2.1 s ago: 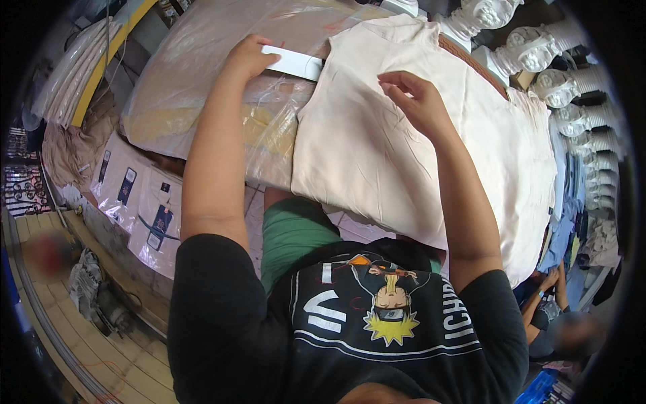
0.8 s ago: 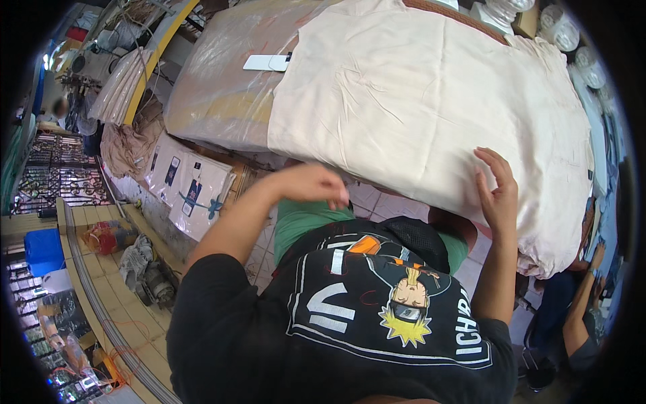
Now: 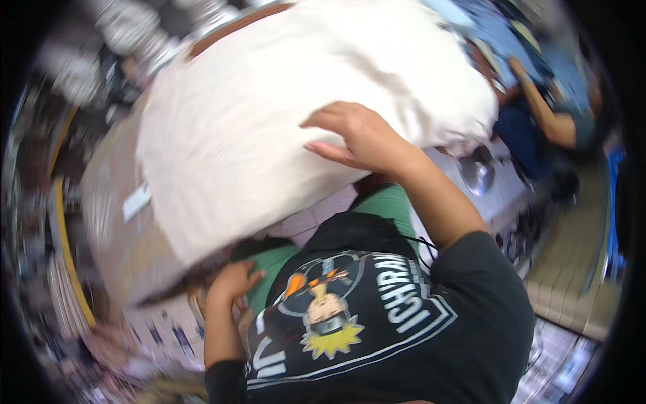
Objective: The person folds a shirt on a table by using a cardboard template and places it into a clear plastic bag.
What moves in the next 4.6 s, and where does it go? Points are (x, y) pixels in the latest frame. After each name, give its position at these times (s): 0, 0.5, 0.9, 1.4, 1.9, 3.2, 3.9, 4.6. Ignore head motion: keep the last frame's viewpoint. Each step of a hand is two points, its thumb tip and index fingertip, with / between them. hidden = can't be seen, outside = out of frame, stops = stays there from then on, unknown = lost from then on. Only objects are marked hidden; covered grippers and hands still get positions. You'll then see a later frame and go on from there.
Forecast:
cream shirt: (268, 131) (268, 131) (268, 131) (268, 131) (268, 131) (283, 124) (283, 120) (284, 126)
thread snips: hidden (479, 80) (464, 71) (477, 70) (486, 42) (166, 190) (165, 191) (279, 44)
left hand: (262, 274)/(254, 264) (236, 193)/(229, 179) (229, 199)/(224, 183) (232, 198)/(227, 182) (246, 189)/(240, 176) (155, 200)/(158, 200) (155, 199)/(157, 198) (199, 203)/(185, 183)
right hand: (313, 146)/(312, 126) (483, 74)/(487, 76) (462, 74)/(466, 73) (478, 79)/(480, 76) (489, 39)/(481, 33) (165, 196)/(166, 189) (165, 197)/(164, 191) (276, 41)/(278, 45)

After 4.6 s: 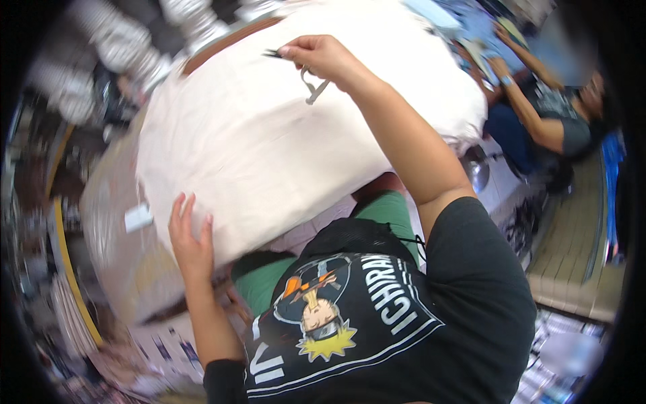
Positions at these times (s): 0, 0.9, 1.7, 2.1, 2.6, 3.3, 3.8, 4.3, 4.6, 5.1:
thread snips: (285, 55) (460, 69) hidden hidden hidden hidden hidden hidden hidden hidden
cardboard template: hidden hidden hidden outside (322, 57) (224, 208) stops
clear plastic bag: hidden hidden hidden outside (308, 53) (224, 208) (264, 198) (276, 198) (278, 201) (303, 185)
left hand: (204, 217)/(190, 197) (240, 212)/(229, 194) (243, 219)/(232, 198) (248, 216)/(236, 196) (225, 97)/(240, 82) (185, 190)/(180, 170) (276, 173)/(263, 150) (296, 182)/(271, 159) (302, 184)/(270, 160) (302, 184)/(270, 160)
right hand: (283, 51)/(283, 56) (462, 76)/(460, 71) (439, 26)/(443, 22) (461, 10)/(461, 10) (372, 133)/(364, 125) (294, 90)/(294, 95) (324, 127)/(333, 103) (323, 198)/(325, 187) (331, 195)/(333, 191) (353, 150)/(359, 140)

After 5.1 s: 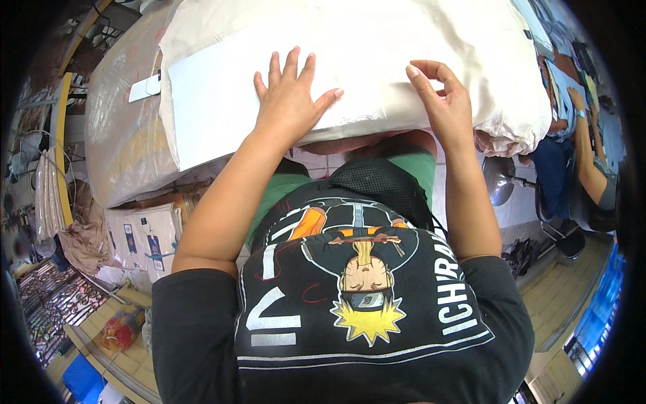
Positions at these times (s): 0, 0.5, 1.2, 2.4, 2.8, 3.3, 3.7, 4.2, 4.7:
cardboard template: (242, 96) (242, 91) (242, 93) (250, 90) (252, 89) (235, 93) (236, 81) (221, 66) (224, 35)
clear plastic bag: (338, 91) (330, 89) (336, 95) (342, 85) (363, 77) (299, 76) (223, 83) (165, 165) (128, 237)
left hand: (336, 92)/(309, 57) (316, 65)/(311, 44) (351, 84)/(325, 43) (337, 55)/(316, 27) (348, 63)/(334, 44) (331, 39)/(324, 36) (245, 52)/(194, 38) (129, 162)/(138, 158) (140, 278)/(141, 278)
right hand: (408, 74)/(416, 69) (344, 70)/(350, 53) (357, 57)/(366, 59) (341, 36)/(358, 24) (388, 6)/(394, 8) (330, 48)/(335, 57) (333, 42)/(333, 29) (348, 10)/(343, 4) outside

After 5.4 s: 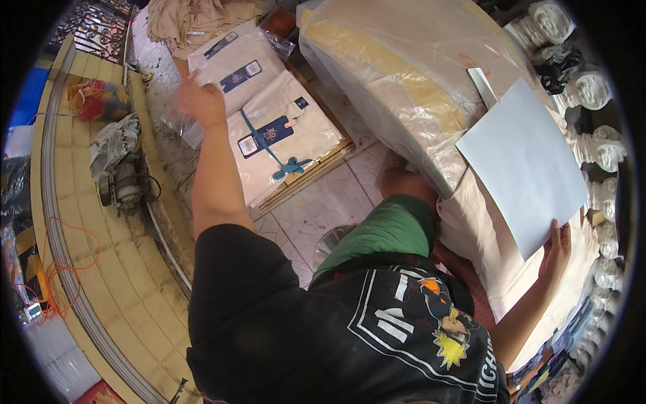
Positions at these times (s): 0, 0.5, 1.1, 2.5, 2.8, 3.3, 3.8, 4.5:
cream shirt: (495, 242) (495, 242) (495, 242) (485, 251) (486, 250) (491, 247) stops
cardboard template: (525, 164) (524, 162) (547, 188) (527, 192) (524, 183) (520, 180) stops
clear plastic bag: (230, 86) (249, 99) stops
left hand: (209, 82)/(196, 75) (273, 67)/(263, 81) (308, 17)/(314, 8) (471, 136)/(460, 124) (467, 138)/(456, 129) (468, 142)/(467, 126) (462, 130)/(454, 122) (461, 128)/(454, 120)
right hand: (557, 223)/(557, 214) (559, 221)/(559, 211) (563, 239)/(561, 233) (542, 228)/(538, 231) (542, 217)/(538, 222) (543, 215)/(542, 214) (540, 218)/(545, 211) (539, 219)/(545, 211)

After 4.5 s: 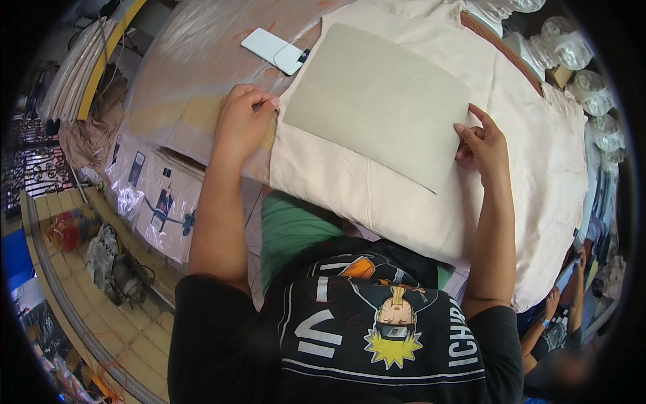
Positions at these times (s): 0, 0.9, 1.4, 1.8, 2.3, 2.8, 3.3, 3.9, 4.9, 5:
cream shirt: (409, 197) (446, 199) (446, 199) (446, 199) (446, 199) (446, 199) (448, 172) (454, 167) (456, 135) (456, 134)
left hand: (273, 103)/(268, 100) (284, 94)/(276, 77) (381, 108)/(363, 68) unknown
right hand: (458, 126)/(468, 109) (456, 129)/(467, 113) (456, 130)/(468, 112) (456, 131)/(467, 113) (463, 132)/(474, 116) (546, 247)/(548, 237) (498, 282)/(492, 279) (512, 282)/(507, 278) (561, 209)/(559, 205) (558, 210)/(558, 205)

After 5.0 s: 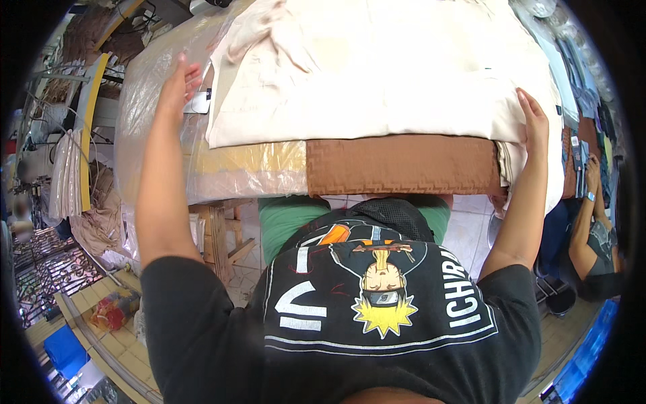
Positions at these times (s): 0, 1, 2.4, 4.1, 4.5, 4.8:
cream shirt: (373, 81) (403, 79) (400, 81) (349, 68) (349, 68) (353, 62)
left hand: (187, 59)/(200, 69) (339, 78)/(331, 66) (485, 89)/(482, 82) unknown
right hand: (522, 95)/(523, 91) (522, 101)/(525, 92) (502, 90)/(502, 87) (489, 55)/(494, 42) (401, 16)/(403, 4) outside

